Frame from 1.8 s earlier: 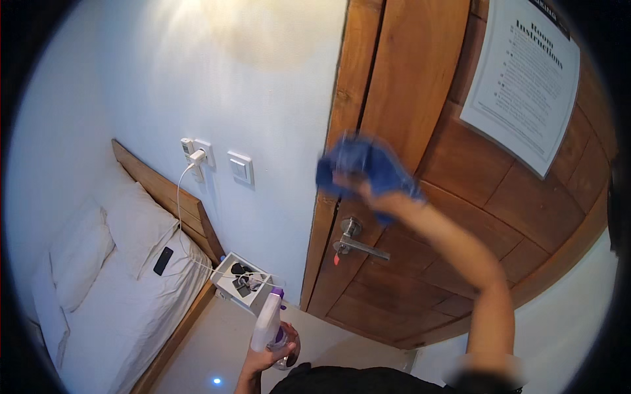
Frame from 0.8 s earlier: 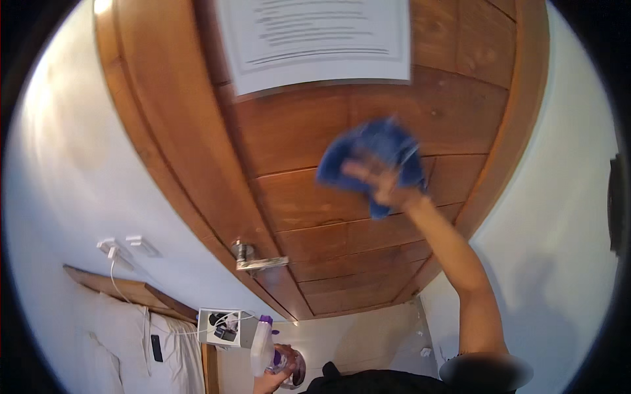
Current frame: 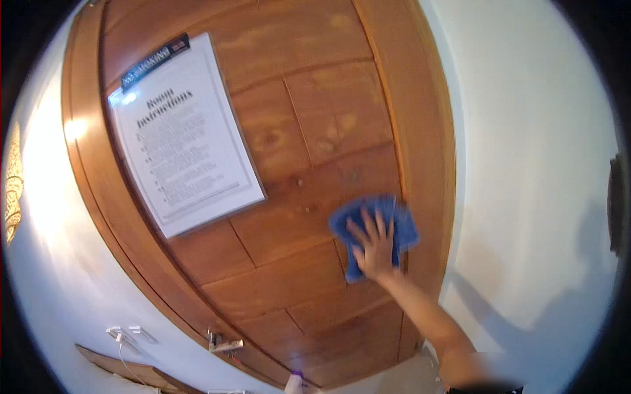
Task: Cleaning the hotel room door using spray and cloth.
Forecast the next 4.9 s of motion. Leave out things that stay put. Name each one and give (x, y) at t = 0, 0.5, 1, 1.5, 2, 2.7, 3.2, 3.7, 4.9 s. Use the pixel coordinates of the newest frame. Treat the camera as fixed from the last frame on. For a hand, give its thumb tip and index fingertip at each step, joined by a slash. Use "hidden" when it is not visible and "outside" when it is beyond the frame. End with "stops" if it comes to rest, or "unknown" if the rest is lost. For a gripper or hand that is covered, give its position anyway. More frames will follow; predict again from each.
blue cloth: (374, 231) (292, 51) outside (438, 208) (422, 158) (423, 202) (360, 193) (330, 198) (248, 245)
spray bottle with purple nozzle: hidden hidden hidden (343, 331) (351, 341) (360, 341) (365, 343) (333, 364) outside
right hand: (350, 236)/(344, 210) (264, 56)/(258, 32) outside (413, 223)/(419, 200) (405, 183)/(405, 158) (400, 220)/(401, 196) (346, 226)/(331, 204) (319, 233)/(299, 214) (253, 264)/(221, 256)

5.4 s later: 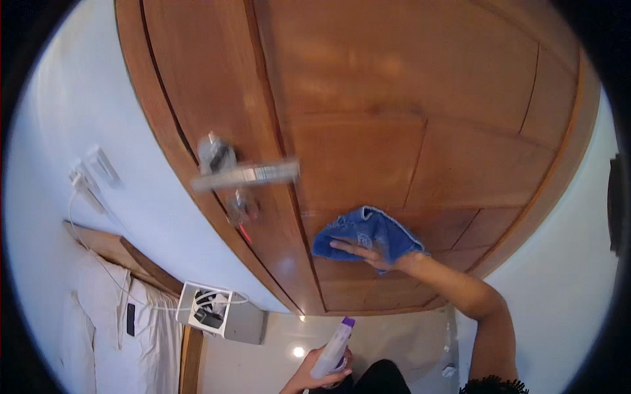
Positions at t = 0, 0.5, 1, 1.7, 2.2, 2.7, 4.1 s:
blue cloth: (367, 236) (366, 238) (302, 279) (313, 292) (498, 207) (482, 180) (466, 236)
spray bottle with purple nozzle: (334, 353) (336, 354) (321, 358) (322, 356) (322, 348) (339, 333) (353, 336)
left hand: (348, 372)/(345, 360) (347, 368)/(343, 356) (338, 369)/(330, 357) (338, 367)/(331, 355) (337, 360)/(331, 357) (349, 353)/(342, 342) (365, 354)/(360, 343)
right hand: (358, 245)/(329, 234) (345, 238)/(325, 234) (286, 294)/(271, 286) (296, 298)/(289, 284) (480, 188)/(500, 175) (462, 183)/(472, 170) (442, 245)/(455, 233)

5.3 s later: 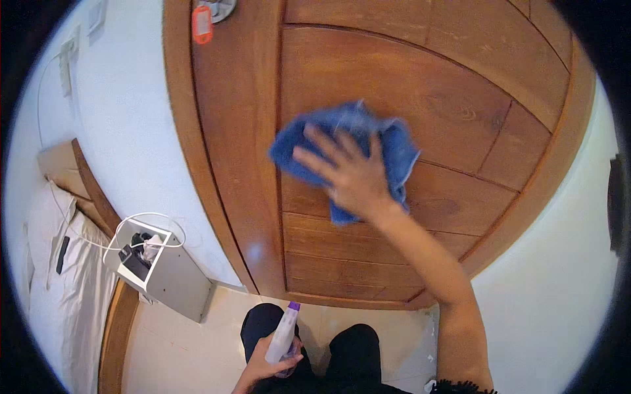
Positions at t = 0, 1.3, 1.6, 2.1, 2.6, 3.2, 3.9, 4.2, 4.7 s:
blue cloth: (347, 156) (262, 256) (267, 228) (433, 25) (540, 81) (541, 104) (536, 110) (440, 35) (545, 115)
spray bottle with purple nozzle: (284, 338) (267, 344) (254, 344) (280, 313) (268, 298) (264, 305) (283, 307) (307, 312) (342, 310)
left hand: (302, 359)/(295, 344) (284, 364)/(276, 350) (277, 365)/(272, 355) (282, 342)/(275, 331) (280, 343)/(275, 333) (274, 345)/(271, 336) (295, 344)/(285, 336) (316, 349)/(308, 340) (352, 341)/(344, 331)
right hand: (334, 184)/(304, 161) (247, 258)/(235, 253) (256, 235)/(242, 225) (386, 14)/outside (522, 41)/(535, 31) (519, 66)/(537, 53) (507, 79)/(520, 57) (396, 37)/outside (523, 107)/(533, 84)

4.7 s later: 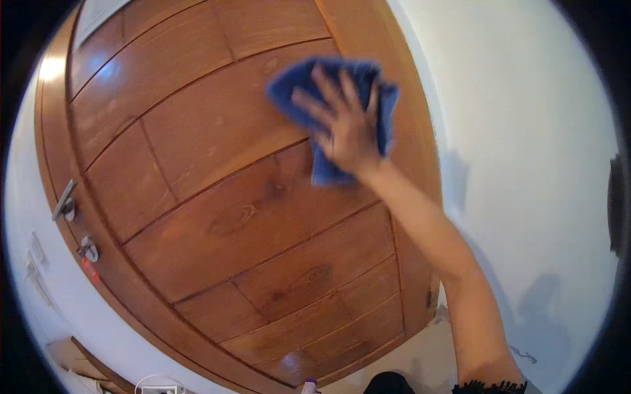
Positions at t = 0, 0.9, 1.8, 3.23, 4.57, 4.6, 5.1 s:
blue cloth: (337, 111) (386, 125) (260, 195) (229, 237) (418, 191) (421, 209) (292, 242)
spray bottle with purple nozzle: (310, 388) outside outside outside outside outside outside
right hand: (315, 130)/(294, 107) (356, 121)/(357, 94) (253, 219)/(222, 205) (227, 263)/(189, 252) (398, 176)/(404, 152) (402, 198)/(408, 174) (290, 266)/(255, 259)

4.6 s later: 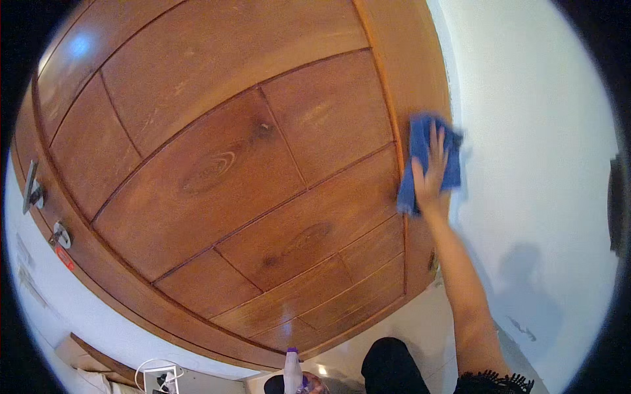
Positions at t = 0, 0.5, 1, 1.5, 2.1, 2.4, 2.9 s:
blue cloth: (431, 163) (282, 198) (187, 131) (199, 181) (169, 139) (189, 221) (177, 176)
spray bottle with purple nozzle: (295, 374) (302, 377) hidden hidden (282, 389) (286, 386) (283, 381)
left hand: (312, 377)/(302, 371) (324, 388)/(316, 385) unknown
right hand: (409, 148)/(417, 121) (281, 227)/(239, 221) (171, 164)/(138, 144) (203, 210)/(163, 208) (178, 159)/(129, 153) (193, 248)/(155, 252) (174, 207)/(132, 203)

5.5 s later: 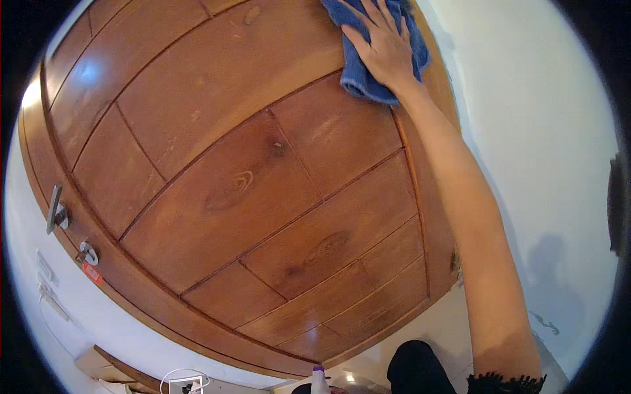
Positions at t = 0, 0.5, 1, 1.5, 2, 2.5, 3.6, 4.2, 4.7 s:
blue cloth: (380, 44) (431, 194) (308, 254) (214, 226) (194, 158) (217, 197) (238, 194) (231, 182) (296, 288)
right hand: (345, 32)/(345, 3) (411, 187)/(420, 161) (306, 268)/(270, 270) (212, 255)/(176, 248) (188, 197)/(151, 184) (225, 226)/(183, 227) (245, 229)/(202, 225) (237, 208)/(194, 212) (286, 296)/(254, 303)

